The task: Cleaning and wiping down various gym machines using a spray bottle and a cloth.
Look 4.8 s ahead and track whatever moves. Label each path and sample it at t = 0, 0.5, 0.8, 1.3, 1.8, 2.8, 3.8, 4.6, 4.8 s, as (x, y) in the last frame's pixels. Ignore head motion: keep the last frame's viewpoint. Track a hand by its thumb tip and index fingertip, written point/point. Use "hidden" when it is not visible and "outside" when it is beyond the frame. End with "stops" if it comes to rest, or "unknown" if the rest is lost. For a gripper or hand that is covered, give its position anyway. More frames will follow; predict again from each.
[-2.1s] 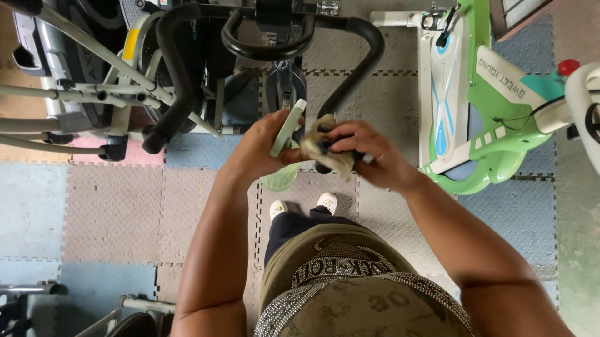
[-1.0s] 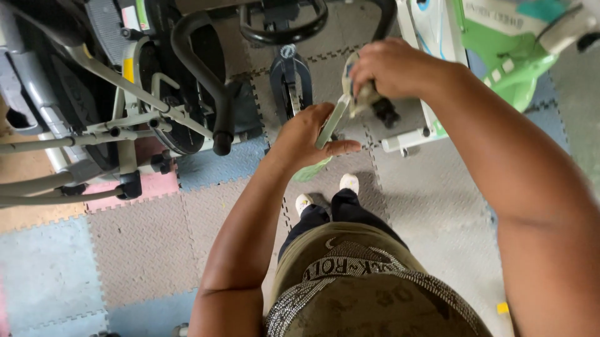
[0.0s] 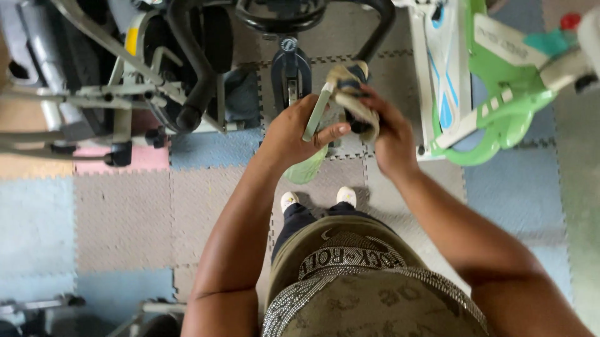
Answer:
green spray bottle: (309, 134) (329, 149) (331, 154) (331, 154) (326, 179) (270, 108) (262, 80) (188, 90) (174, 54)
beige and blue cloth: (352, 97) (355, 58) (349, 104) (335, 95) (373, 77) (266, 37) (261, 31) (209, 15) (226, 14)
left hand: (349, 135)/(324, 109) (372, 143)/(335, 122) (371, 145)/(333, 126) (371, 139)/(331, 127) (365, 164)/(322, 151) (284, 90)/(270, 82) (271, 74)/(255, 61) (197, 86)/(179, 74) (182, 53)/(163, 35)
right hand: (372, 114)/(359, 96) (361, 85)/(349, 70) (361, 132)/(356, 113) (347, 111)/(347, 96) (381, 67)/(371, 61) (289, 56)/(267, 40) (247, 25)/(250, 19) (223, 17)/(211, 5) (243, 11)/(230, 10)

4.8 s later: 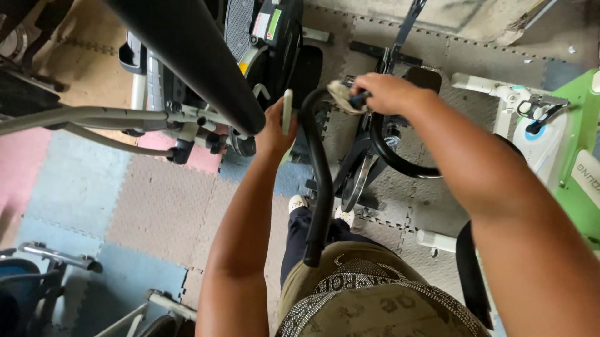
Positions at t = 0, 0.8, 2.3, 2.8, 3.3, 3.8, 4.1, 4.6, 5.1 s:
green spray bottle: (287, 117) (303, 126) (270, 167) (273, 177) (292, 152) (280, 160) (279, 153) (274, 164) (277, 168)
beige and blue cloth: (349, 95) (326, 94) (322, 120) (316, 104) (311, 90) (315, 156) (319, 147) (308, 97) (322, 152)
left hand: (294, 118)/(284, 99) (318, 121)/(307, 107) (299, 148)/(295, 114) (296, 150)/(286, 120) (299, 151)/(293, 126) (291, 159)/(281, 136) (290, 154)/(285, 131) (281, 166)/(285, 145) (283, 171)/(293, 149)
right hand: (368, 99)/(354, 93) (344, 98)/(327, 87) (334, 138)/(309, 136) (316, 112)/(302, 110) (325, 96)/(309, 89) (335, 155)/(324, 166) (328, 153)/(320, 140) (307, 107)/(307, 99) (327, 181)/(320, 165)

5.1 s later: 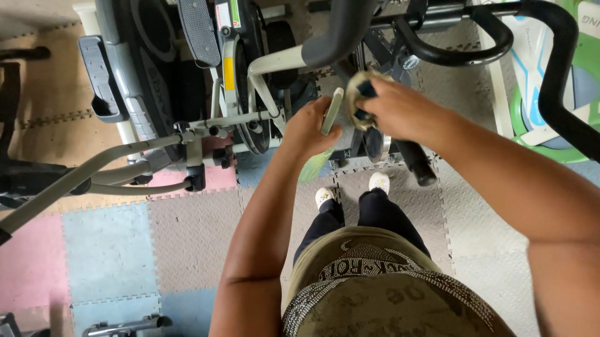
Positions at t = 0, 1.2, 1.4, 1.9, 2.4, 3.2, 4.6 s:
green spray bottle: (326, 129) (342, 146) (345, 148) (360, 159) (363, 171) (349, 161) (349, 169)
beige and blue cloth: (362, 96) (326, 83) (337, 59) (386, 98) (399, 154) (364, 110) (391, 131)
left hand: (335, 129)/(334, 104) (353, 140)/(342, 120) (356, 140)/(343, 121) (377, 153)/(363, 133) (384, 161)/(368, 135) (362, 157)/(353, 131) (365, 171)/(366, 141)
right hand: (379, 121)/(363, 111) (344, 88)/(326, 84) (343, 60)/(333, 50) (391, 101)/(372, 103) (433, 149)/(408, 153) (378, 102)/(366, 120) (413, 134)/(393, 110)

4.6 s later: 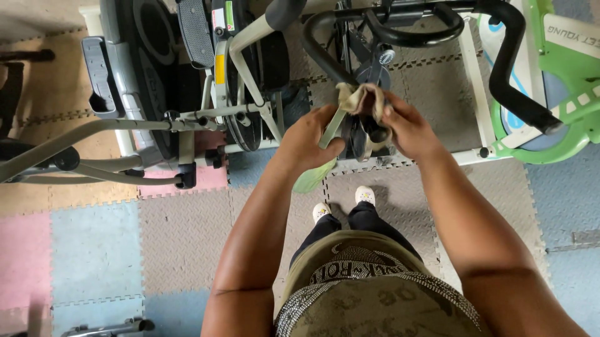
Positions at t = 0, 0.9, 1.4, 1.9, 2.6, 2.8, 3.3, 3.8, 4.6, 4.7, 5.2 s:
green spray bottle: (325, 141) (401, 176) (485, 154) (482, 145) (473, 142) (472, 142) (460, 141) (470, 139) (463, 97) (466, 91) (473, 71)
beige and blue cloth: (366, 108) (570, 85) (487, 100) (494, 103) (489, 94) (499, 107) (494, 64) (543, 132) (486, 96) (477, 86) (491, 76)
left hand: (340, 142)/(342, 115) (421, 168)/(414, 152) (504, 156)/(494, 134) (506, 146)/(490, 120) (500, 146)/(485, 122) (500, 145)/(487, 123) (480, 147)/(473, 128) (494, 143)/(497, 120) (483, 96)/(478, 78) (485, 90)/(477, 74) (489, 70)/(483, 53)
right hand: (384, 108)/(368, 89) (553, 127)/(529, 83) (487, 110)/(474, 100) (513, 108)/(492, 89) (511, 110)/(493, 102) (517, 118)/(502, 107) (494, 79)/(478, 77) (558, 135)/(538, 127) (495, 104)/(478, 97) (482, 84)/(472, 83) (480, 101)/(479, 81)

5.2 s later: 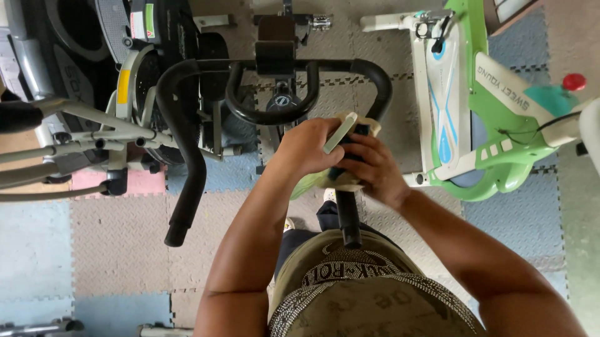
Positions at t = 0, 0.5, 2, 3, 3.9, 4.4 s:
green spray bottle: (328, 148) (337, 140) (341, 146) (294, 173) (285, 152) (286, 155)
beige and blue cloth: (354, 150) (368, 112) (352, 71) (364, 174) (302, 75) (304, 79)
left hand: (339, 151)/(342, 129) (345, 144)/(348, 121) (347, 151)/(343, 127) (307, 173)/(310, 140) (296, 147)/(279, 104) (295, 149)/(277, 103)
right hand: (346, 172)/(339, 156) (362, 149)/(358, 130) (357, 85)/(348, 62) (368, 197)/(356, 186) (314, 77)/(309, 68) (321, 78)/(312, 65)

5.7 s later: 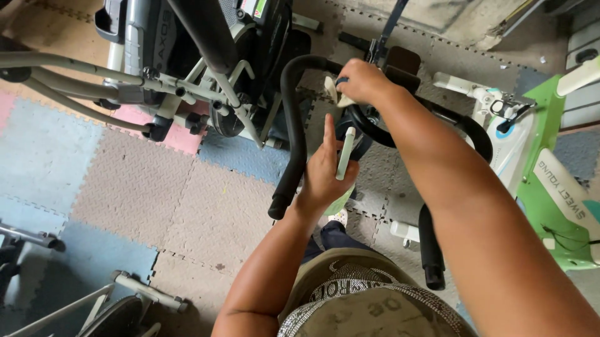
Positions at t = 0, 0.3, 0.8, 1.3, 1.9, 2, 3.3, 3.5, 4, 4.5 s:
green spray bottle: (341, 172) (346, 172) (373, 153) (429, 85) (311, 79) (313, 77) (310, 69) (316, 63) (318, 71) (308, 72)
beige and blue cloth: (337, 90) (348, 107) (386, 69) (393, 78) (400, 88) (409, 91) (393, 83) (429, 94) (393, 60) (387, 56)
left hand: (350, 163)/(325, 116) (355, 164)/(331, 113) (377, 147)/(369, 96) (416, 88)/(444, 21) (356, 93)/(369, 84) (356, 93)/(369, 86) (364, 94)/(375, 82) (365, 84)/(378, 77) (363, 88)/(370, 82) (354, 87)/(360, 81)
right hand: (339, 91)/(340, 83) (363, 131)/(354, 124) (404, 91)/(390, 86) (421, 101)/(412, 93) (416, 107)/(403, 100) (426, 108)/(412, 102) (405, 106)/(391, 92) (437, 102)/(426, 81) (408, 84)/(399, 75) (388, 76)/(380, 68)

